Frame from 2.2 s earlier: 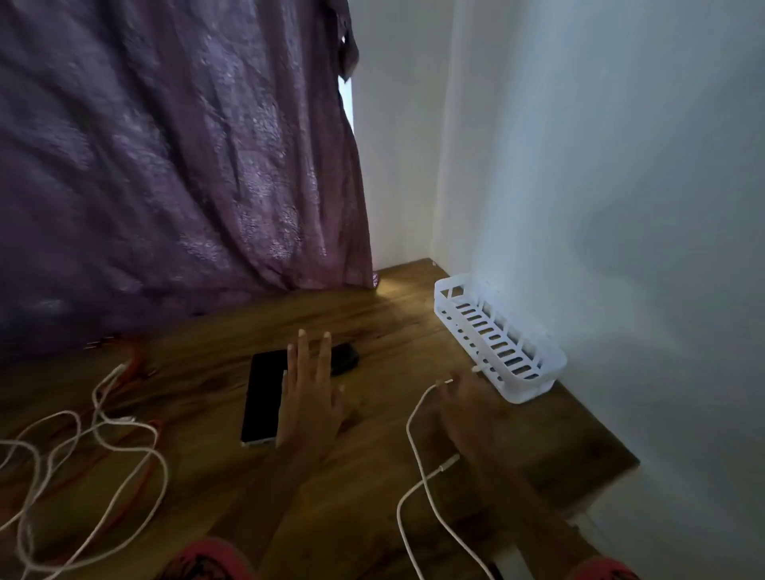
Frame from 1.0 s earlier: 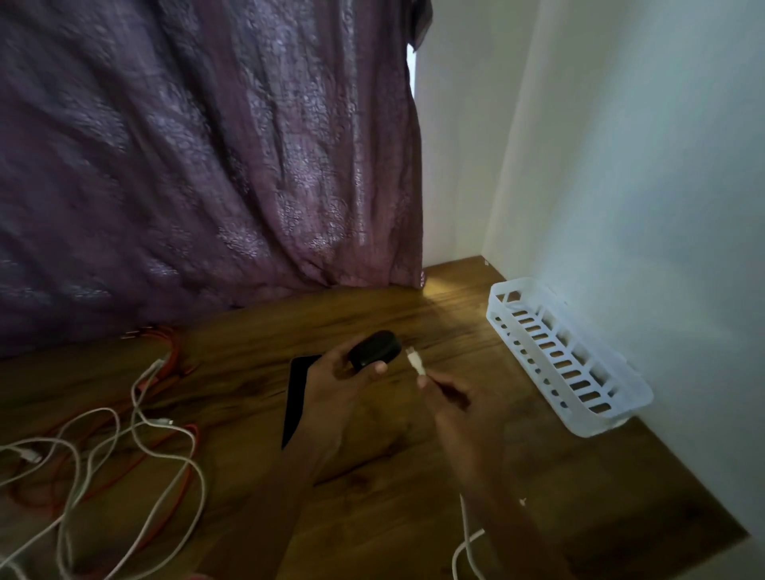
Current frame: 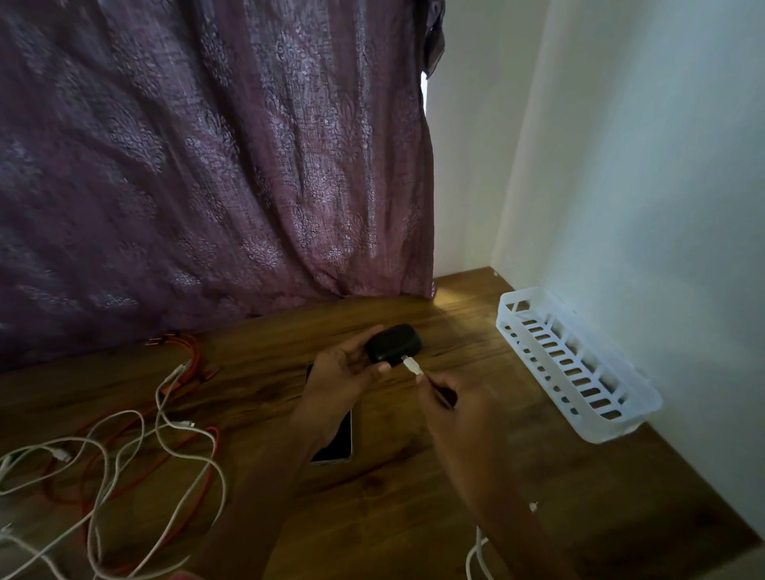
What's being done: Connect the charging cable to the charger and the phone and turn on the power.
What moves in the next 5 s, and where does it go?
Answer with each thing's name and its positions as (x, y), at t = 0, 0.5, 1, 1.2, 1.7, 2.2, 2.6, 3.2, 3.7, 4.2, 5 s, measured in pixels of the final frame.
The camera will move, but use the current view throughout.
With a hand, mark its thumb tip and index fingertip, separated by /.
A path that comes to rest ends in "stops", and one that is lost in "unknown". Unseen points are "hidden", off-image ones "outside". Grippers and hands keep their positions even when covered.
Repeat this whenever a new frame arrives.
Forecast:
black earbuds case: (393, 343) (401, 342) (418, 352) (427, 368) (427, 382) stops
black smartphone: (335, 433) (335, 433) (335, 433) (335, 433) (335, 433) (335, 433) (335, 433) (335, 433) (329, 398) (341, 409) (376, 372)
white charging cable: (479, 544) (481, 552) (492, 541) (480, 518) (478, 545) (428, 432) stops
white charging cable: (469, 560) (469, 560) (469, 560) (469, 560) (469, 560) (469, 560) (464, 573) (496, 507) (455, 487) (421, 479) (439, 506)
left hand: (389, 371)/(383, 326) (395, 371)/(393, 322) (413, 379)/(409, 335) (423, 389)/(421, 349) (421, 398)/(421, 366) (413, 417)/(397, 377) (417, 470)/(406, 431) (364, 460)/(359, 429) (360, 427)/(298, 404) (361, 412)/(325, 410) (374, 366)/(371, 365)
right hand: (419, 377)/(414, 376) (420, 376)/(415, 380) (436, 378)/(435, 377) (436, 387)/(440, 389) (435, 403)/(437, 406) (477, 435)/(485, 442) (506, 502)/(528, 517) (486, 429)/(497, 421) (420, 382)/(418, 373) (403, 407)/(398, 407) (411, 411)/(407, 412)

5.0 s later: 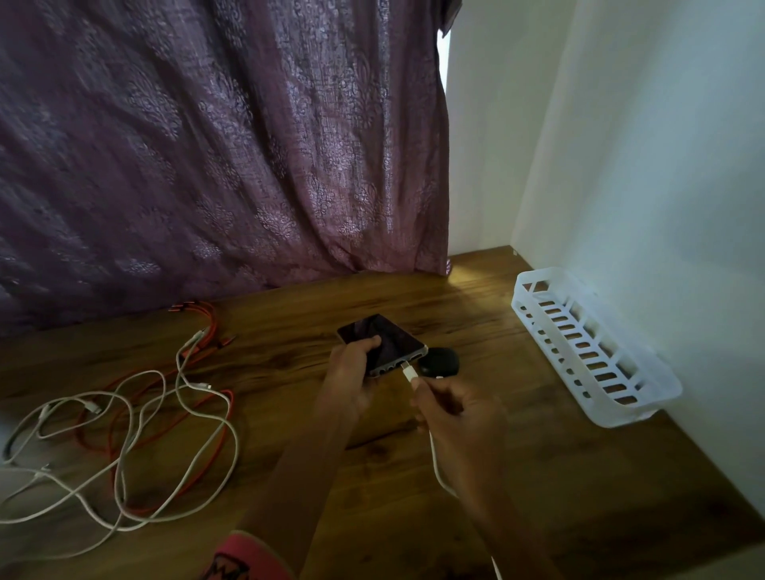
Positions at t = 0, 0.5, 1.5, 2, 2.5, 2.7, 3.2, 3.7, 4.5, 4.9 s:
black smartphone: (382, 343) (389, 338) (374, 349) (374, 376) (376, 377) (377, 378) (373, 383) stops
white charging cable: (438, 475) (443, 479) (404, 510) stops
left hand: (382, 338)/(379, 337) (388, 331)/(385, 330) (376, 349)/(359, 338) (368, 364)/(360, 366) (362, 379)/(345, 377) (363, 385)/(341, 367) (380, 439)/(370, 419) outside/(596, 567) outside/(705, 538) outside/(703, 537)
right hand: (414, 383)/(410, 383) (420, 383)/(416, 389) (419, 390)/(424, 374) (409, 414)/(414, 392) (411, 417)/(412, 400) (411, 416)/(411, 402) (439, 451)/(438, 433) outside outside outside

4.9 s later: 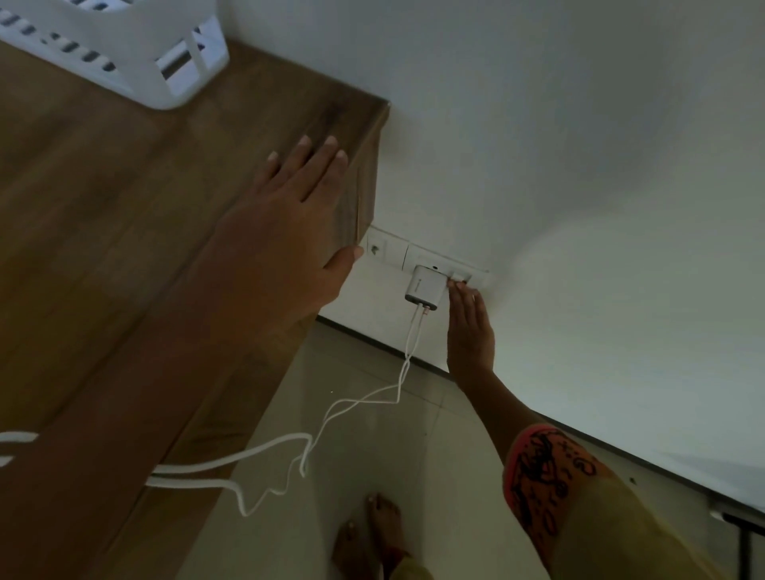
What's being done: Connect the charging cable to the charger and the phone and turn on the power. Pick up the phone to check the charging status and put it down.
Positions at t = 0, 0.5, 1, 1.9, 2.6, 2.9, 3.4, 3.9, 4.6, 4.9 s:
left hand: (356, 245)/(333, 153) (354, 250)/(324, 157) (135, 404)/(53, 272) outside unknown
right hand: (470, 341)/(463, 287) (456, 353)/(451, 301) (332, 317)/(314, 227) outside unknown

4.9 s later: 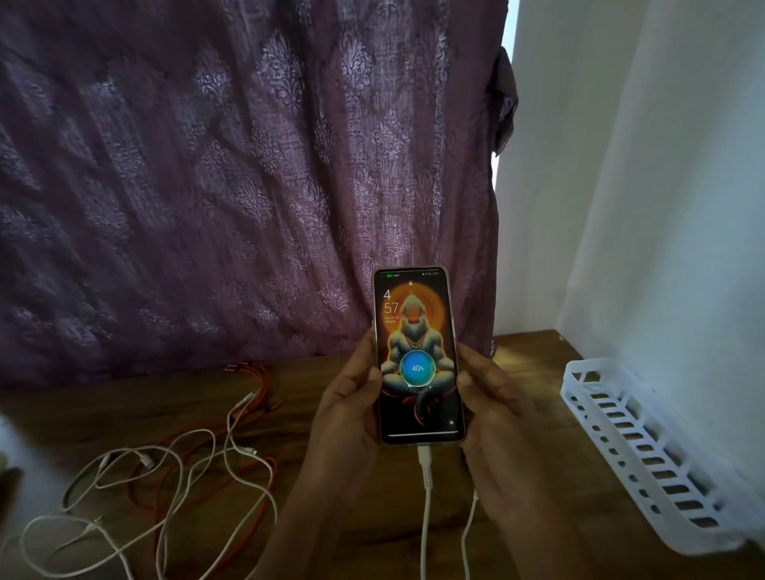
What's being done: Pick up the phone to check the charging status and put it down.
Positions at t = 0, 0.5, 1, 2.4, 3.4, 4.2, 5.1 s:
black earbuds case: (485, 457) (485, 457) (485, 457) (485, 457) (485, 457) (483, 459) (496, 338)
black smartphone: (418, 355) (415, 356) (410, 361) (383, 468) (395, 500) stops
left hand: (382, 370)/(390, 327) (382, 374)/(389, 335) (379, 378)/(387, 337) (355, 481)/(358, 462) (374, 476)/(361, 442) (468, 468)/(468, 426) (468, 367)/(464, 292)
right hand: (454, 374)/(443, 345) (451, 374)/(442, 347) (450, 378)/(443, 355) (416, 474)/(411, 458) (435, 467)/(428, 439) (492, 476)/(496, 435) (507, 372)/(526, 321)

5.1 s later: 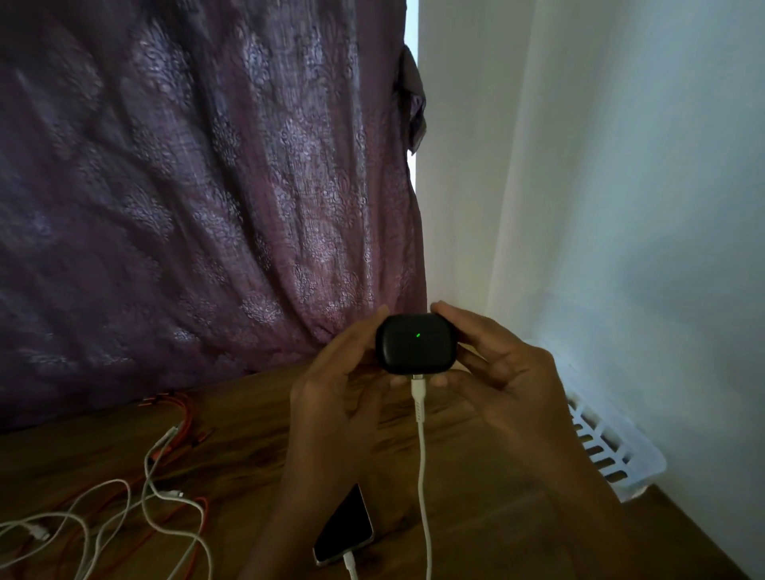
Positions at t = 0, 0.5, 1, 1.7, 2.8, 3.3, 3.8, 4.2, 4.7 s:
black earbuds case: (416, 343) (412, 343) (414, 349) (417, 359) (422, 368) (421, 379) (415, 411) (413, 446) (412, 453)
left hand: (393, 374)/(379, 299) (394, 376)/(390, 305) (389, 383)/(387, 313) (391, 390)/(383, 322) (398, 401)/(396, 332) (401, 414)/(397, 344) (403, 439)/(396, 382) (400, 461)/(396, 421) (401, 462)/(392, 426)
right hand: (432, 373)/(443, 321) (423, 372)/(442, 319) (425, 380)/(443, 325) (430, 389)/(445, 336) (435, 402)/(445, 345) (436, 410)/(440, 358) (430, 436)/(424, 388) (424, 460)/(423, 421) (426, 466)/(423, 422)

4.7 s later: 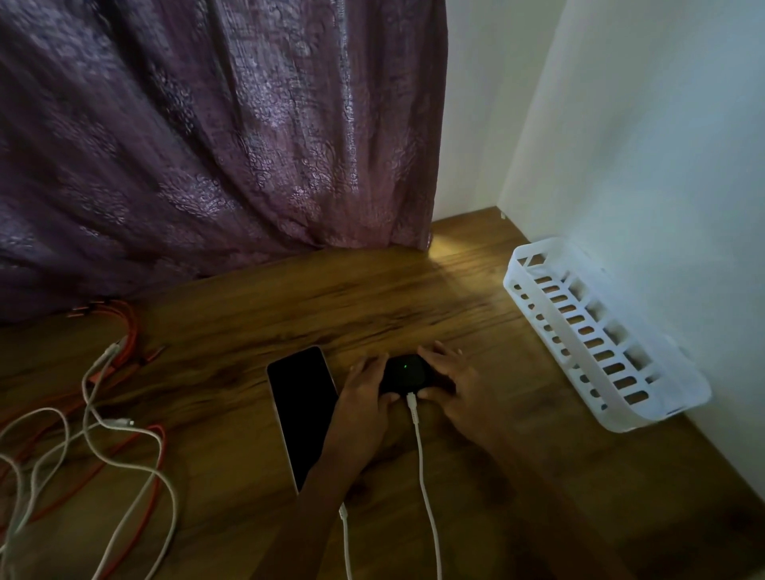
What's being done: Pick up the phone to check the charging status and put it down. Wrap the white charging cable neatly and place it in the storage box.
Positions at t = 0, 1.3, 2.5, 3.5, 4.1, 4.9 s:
white charging cable: (426, 496) (432, 514) (430, 514) (456, 469) stops
tangled long white cable: (78, 469) (78, 469) (78, 469) (78, 469) (65, 482) (24, 497)
left hand: (393, 384)/(383, 343) (396, 384)/(387, 342) (395, 397)/(375, 346) outside outside outside
right hand: (422, 388)/(420, 339) (402, 407)/(413, 430) (410, 409)/(418, 407) outside outside outside

